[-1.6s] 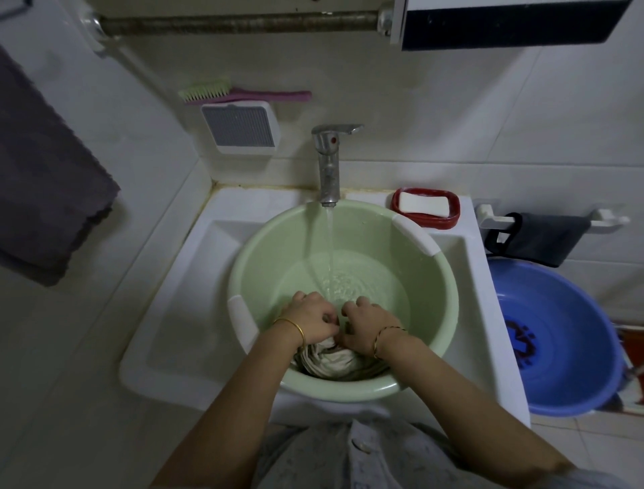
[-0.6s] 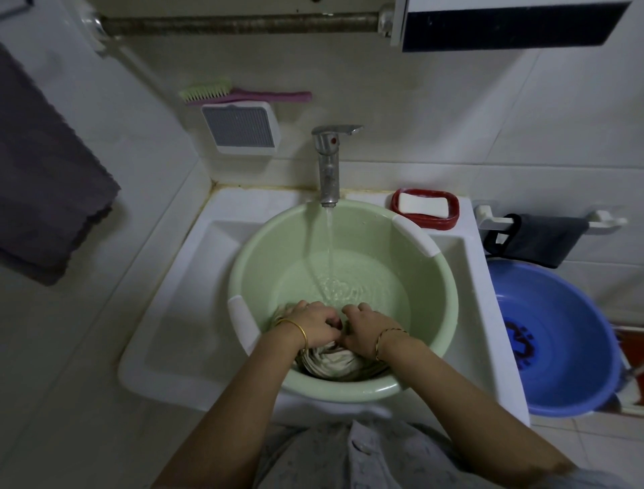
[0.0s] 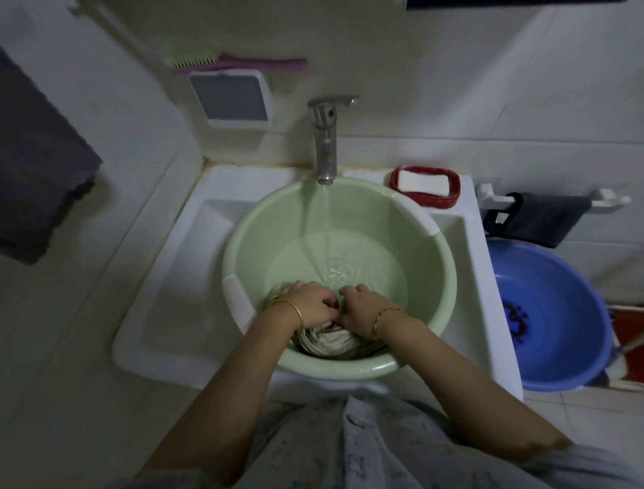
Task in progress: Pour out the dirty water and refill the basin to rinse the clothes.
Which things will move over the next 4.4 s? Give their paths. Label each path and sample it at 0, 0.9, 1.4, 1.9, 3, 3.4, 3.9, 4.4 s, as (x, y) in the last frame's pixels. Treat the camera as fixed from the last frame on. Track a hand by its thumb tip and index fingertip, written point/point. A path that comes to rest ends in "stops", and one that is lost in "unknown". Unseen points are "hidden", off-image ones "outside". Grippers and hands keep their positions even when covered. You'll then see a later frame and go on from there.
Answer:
left hand: (339, 313)/(340, 307) (339, 312)/(336, 292) stops

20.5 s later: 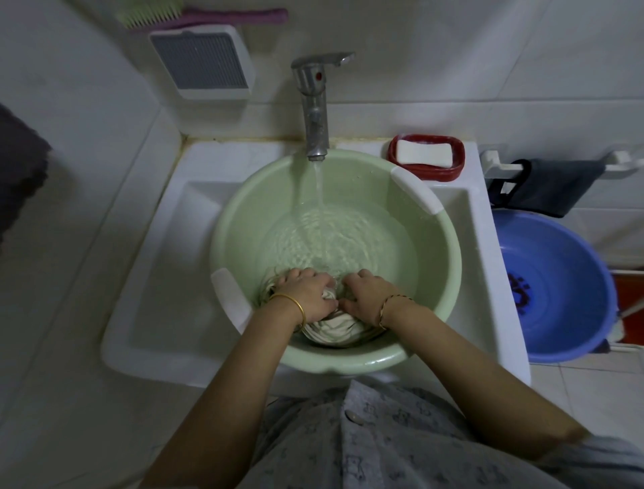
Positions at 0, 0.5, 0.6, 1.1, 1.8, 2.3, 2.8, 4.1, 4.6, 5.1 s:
cream patterned garment: (330, 323) (330, 322) (332, 320) (340, 311) (340, 311) (333, 313) (320, 269) (332, 261) (325, 256) (312, 265)
chrome faucet lever: (323, 59) (323, 59) (323, 59) (323, 59) (327, 70) stops
left hand: (337, 298)/(334, 276) (335, 295)/(332, 274) (330, 285)/(330, 268) (302, 256)/(307, 242) (300, 256)/(304, 242) (322, 281)/(310, 252) (296, 242)/(279, 230) (328, 219)/(330, 238) (311, 266)/(299, 260) (298, 210)/(328, 223)
right hand: (337, 300)/(346, 286) (338, 294)/(346, 280) (342, 282)/(343, 267) (355, 147)/(342, 80) (365, 145)/(344, 77) (338, 301)/(346, 271) (370, 228)/(378, 216) (349, 224)/(358, 224) (347, 258)/(338, 223) (306, 216)/(318, 239)

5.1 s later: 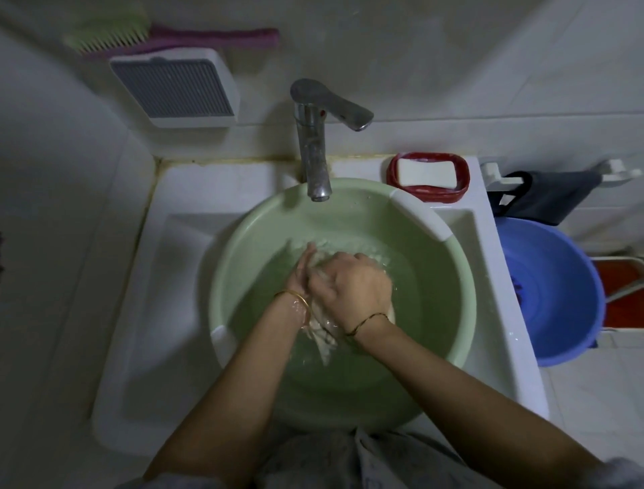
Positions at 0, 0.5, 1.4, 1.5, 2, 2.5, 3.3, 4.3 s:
cream patterned garment: (326, 321) (330, 298) (338, 291) (338, 294) (342, 310) (336, 333) (321, 307) (332, 320)
left hand: (299, 247)/(331, 258) (305, 293)/(285, 261) (282, 254)/(285, 257) (286, 254)/(283, 260) (302, 278)/(308, 267) (318, 292)/(316, 281) (248, 225)/(249, 224) (311, 245)/(309, 246)
right hand: (313, 262)/(328, 288) (359, 270)/(350, 242) (373, 216)/(365, 231) (376, 220)/(371, 233) (374, 257)/(367, 246) (348, 302)/(344, 289) (364, 251)/(357, 256) (370, 263)/(361, 265)

